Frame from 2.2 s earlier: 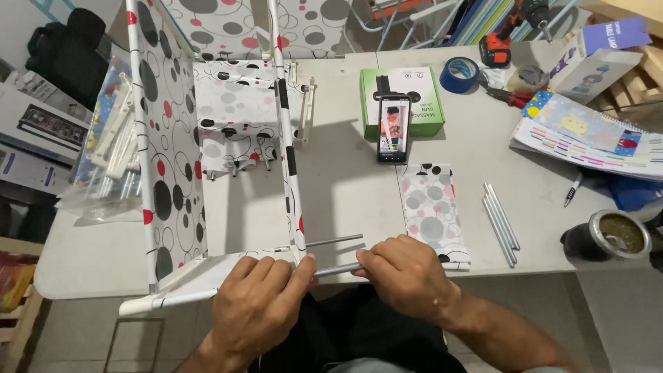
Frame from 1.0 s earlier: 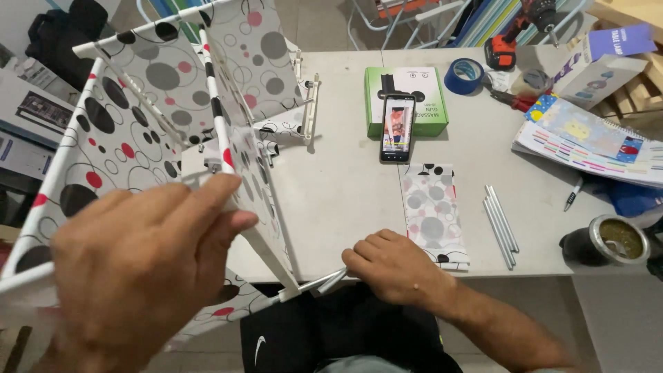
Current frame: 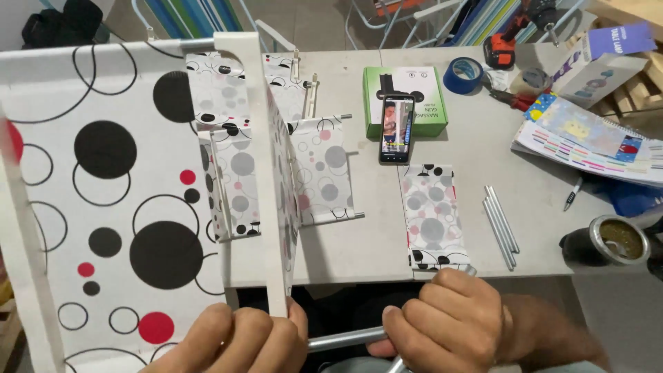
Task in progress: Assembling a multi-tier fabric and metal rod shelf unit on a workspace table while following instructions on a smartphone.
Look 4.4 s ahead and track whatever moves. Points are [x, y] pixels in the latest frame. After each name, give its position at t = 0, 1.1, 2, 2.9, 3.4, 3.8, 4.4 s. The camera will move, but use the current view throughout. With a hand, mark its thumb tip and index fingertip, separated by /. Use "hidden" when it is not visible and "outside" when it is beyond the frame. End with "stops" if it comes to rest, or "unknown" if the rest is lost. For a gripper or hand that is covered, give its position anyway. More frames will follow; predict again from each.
dotted fabric shelf frame: [171, 197] [194, 184] [180, 192] [122, 199] [100, 201] [114, 207] [88, 173]
large dotted fabric shelf tier: [282, 186] [269, 169] [262, 177] [240, 194] [233, 200] [232, 203] [192, 184]
small dotted fabric panel: [321, 171] [339, 155] [339, 162] [333, 232] [342, 226] [324, 240] [321, 238]
short silver metal rod: [400, 363] [509, 202] [538, 212] stops
short silver metal rod: [363, 336] [516, 202] [544, 212] stops
short silver metal rod: [337, 218] [351, 202] [351, 213] [342, 250] [340, 262] [333, 288] [319, 287]
short silver metal rod: [331, 118] [333, 130] [333, 137] [340, 161] [342, 169] [340, 176] [339, 184]
left hand: [291, 306]/[272, 324] [230, 263]/[250, 260] [219, 279]/[247, 283] unknown
right hand: [373, 329]/[398, 315] [498, 221]/[511, 215] [426, 226]/[431, 225] [361, 242]/[364, 252] [368, 239]/[385, 249] [345, 255]/[355, 267] [340, 251]/[355, 264]

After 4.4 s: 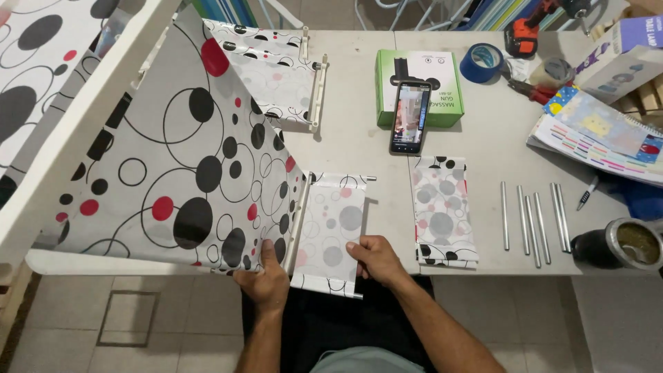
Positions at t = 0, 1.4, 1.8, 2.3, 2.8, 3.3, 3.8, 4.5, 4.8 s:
dotted fabric shelf frame: [88, 155] [140, 187] [133, 168] [131, 169] [151, 152] [188, 152] [194, 171] [181, 161] [170, 145]
large dotted fabric shelf tier: [197, 171] [259, 155] [263, 144] [251, 143] [271, 137] [295, 145] [287, 158] [298, 155] [302, 143]
small dotted fabric panel: [331, 234] [452, 208] stops
small dotted fabric panel: hidden [244, 258] [243, 251] [233, 254] [228, 284] [206, 276] [218, 277] [240, 278] [236, 269]
short silver metal rod: [334, 292] [342, 295] [334, 292] [479, 209] [522, 230] stops
short silver metal rod: [350, 177] [334, 190] [333, 188] [331, 189] [351, 220] [335, 243] [330, 262] [331, 269] [334, 254]
left hand: [265, 240]/[259, 235] [287, 246]/[278, 233] [288, 236]/[286, 224] [281, 239]/[276, 223] [287, 249]/[267, 213] [282, 272]/[262, 219] [299, 269]/[262, 275] [311, 294]/[265, 306] [309, 293]/[258, 308]
right hand: [347, 245]/[362, 259] [351, 281]/[358, 271] [337, 293]/[355, 292] [472, 217]/[477, 224] [413, 232]/[418, 219] [342, 247]/[348, 245] [331, 258]/[347, 264] [335, 273]/[350, 271] [337, 260]/[355, 257]

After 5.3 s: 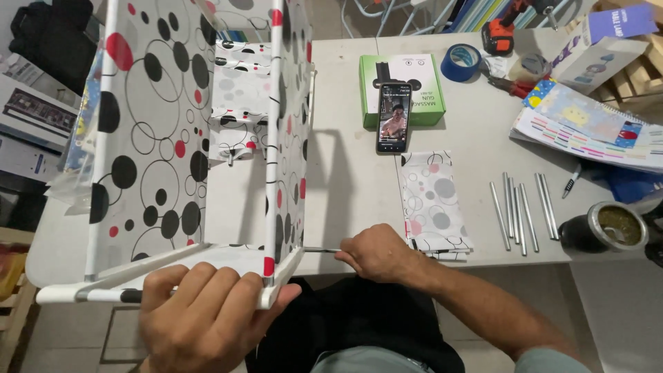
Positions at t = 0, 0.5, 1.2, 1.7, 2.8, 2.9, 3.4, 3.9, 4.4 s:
dotted fabric shelf frame: [155, 140] [155, 134] [162, 126] [172, 119] [155, 115] [152, 117] [149, 113] [169, 124] [156, 123]
large dotted fabric shelf tier: [290, 135] [303, 134] [330, 136] [337, 134] [350, 145] [335, 139] [329, 136] [339, 141] [338, 140]
small dotted fabric panel: [223, 259] [207, 268] [216, 255] [227, 250] [213, 253] [213, 246] [216, 241] [230, 247] [225, 250]
short silver metal rod: [331, 251] [327, 255] [337, 235] [348, 236] [341, 233] [338, 223] [344, 216] [349, 229] [349, 225]
left hand: [298, 282]/[250, 295] [301, 296]/[258, 309] [315, 301]/[262, 313] [324, 298]/[268, 310] [319, 314]/[267, 324] [322, 303]/[269, 315] [325, 299]/[270, 313] [332, 308]/[270, 323] [331, 306]/[272, 331]
right hand: [336, 258]/[355, 256] [331, 255]/[347, 277] [344, 243]/[357, 253] [358, 240]/[373, 252] [344, 238]/[355, 251] [346, 234]/[358, 231] [350, 227]/[368, 228] [361, 238]/[376, 236] [357, 231]/[377, 233]

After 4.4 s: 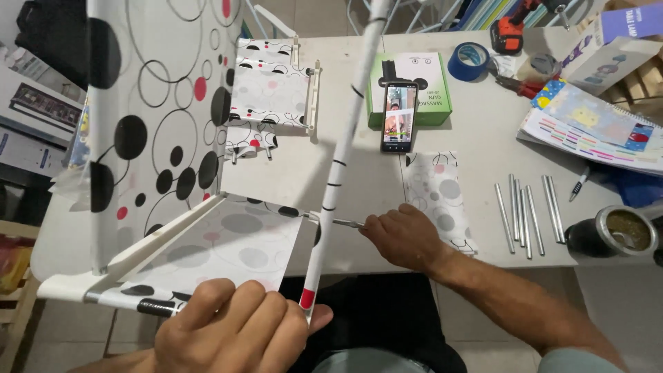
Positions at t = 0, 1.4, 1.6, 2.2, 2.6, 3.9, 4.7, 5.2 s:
dotted fabric shelf frame: [161, 119] [123, 168] [155, 178] [218, 201] [227, 204] [222, 222] [186, 183] [140, 190]
large dotted fabric shelf tier: [345, 140] [243, 159] [276, 161] [316, 167] [325, 179] [323, 201] [317, 180] [289, 193]
small dotted fabric panel: [228, 249] hidden hidden hidden hidden [270, 341] [280, 240] [243, 281]
short silver metal rod: [353, 225] [503, 201] [508, 218] stops
left hand: [334, 309]/[274, 332] [245, 304]/[167, 316] [295, 303]/[226, 318] [297, 300]/[295, 310] [300, 320]/[283, 340] [211, 218]/[206, 231] [213, 246]/[203, 241] [214, 278]/[187, 263]
right hand: [360, 231]/[381, 233] [491, 213]/[504, 212] [441, 208]/[447, 199] [298, 338]/[309, 293] [302, 343]/[327, 322] [313, 256]/[321, 216] [315, 249]/[327, 221] [328, 283]/[313, 183]

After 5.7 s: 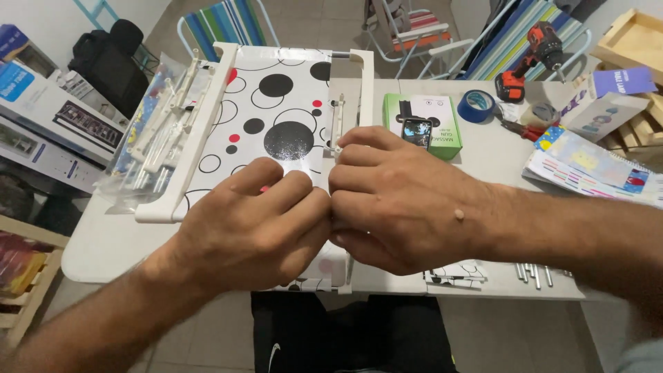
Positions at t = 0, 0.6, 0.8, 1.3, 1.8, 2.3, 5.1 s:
dotted fabric shelf frame: [249, 171] [236, 175] [240, 182] [204, 252] [213, 272] [188, 226] [160, 207]
large dotted fabric shelf tier: [363, 114] [352, 113] [355, 182] [347, 243] [382, 264] [349, 220] [413, 111]
small dotted fabric panel: [321, 269] [309, 269] [317, 274] [306, 254] [294, 222] [258, 138] [248, 257]
left hand: [316, 205]/[295, 231] [321, 200]/[299, 220] [335, 218]/[299, 222] [294, 121]/[255, 115] [264, 155]/[235, 153] [266, 202]/[239, 175] [116, 189]/[118, 193]
right hand: [328, 229]/[351, 217] [332, 230]/[350, 204] [334, 73]/[343, 38] [282, 97]/[296, 109] [304, 157]/[289, 163] [325, 87]/[327, 110] [470, 18]/[489, 31]

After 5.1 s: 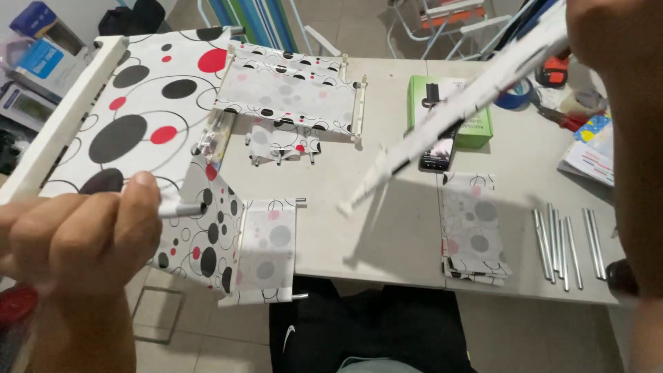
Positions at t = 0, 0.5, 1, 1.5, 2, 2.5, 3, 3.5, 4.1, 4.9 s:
dotted fabric shelf frame: [181, 197] [191, 178] [217, 183] [220, 194] [224, 203] [206, 196] [227, 204] [206, 195] [243, 180] [297, 157]
large dotted fabric shelf tier: [456, 109] [275, 60] [334, 72] stops
small dotted fabric panel: [266, 252] [262, 225] [271, 220] [282, 224] [286, 227] [353, 215] [385, 220] [481, 219] [475, 223] [475, 223]
left hand: [138, 179]/[141, 183] [166, 209]/[183, 210] [153, 223]/[129, 228] [235, 237]/[220, 231] [242, 240]/[246, 249] [281, 242]/[301, 247] [285, 239]/[289, 239] [276, 243]/[281, 243] [296, 242]/[302, 246] [255, 257]/[256, 280]
right hand: outside/[544, 14] [347, 99]/[356, 88] [377, 242]/[382, 232] [429, 195]/[436, 184] [434, 148]/[450, 130] [364, 239]/[367, 248] [392, 226]/[396, 241] [484, 228]/[509, 241] [443, 182]/[450, 164] [463, 121]/[508, 42]

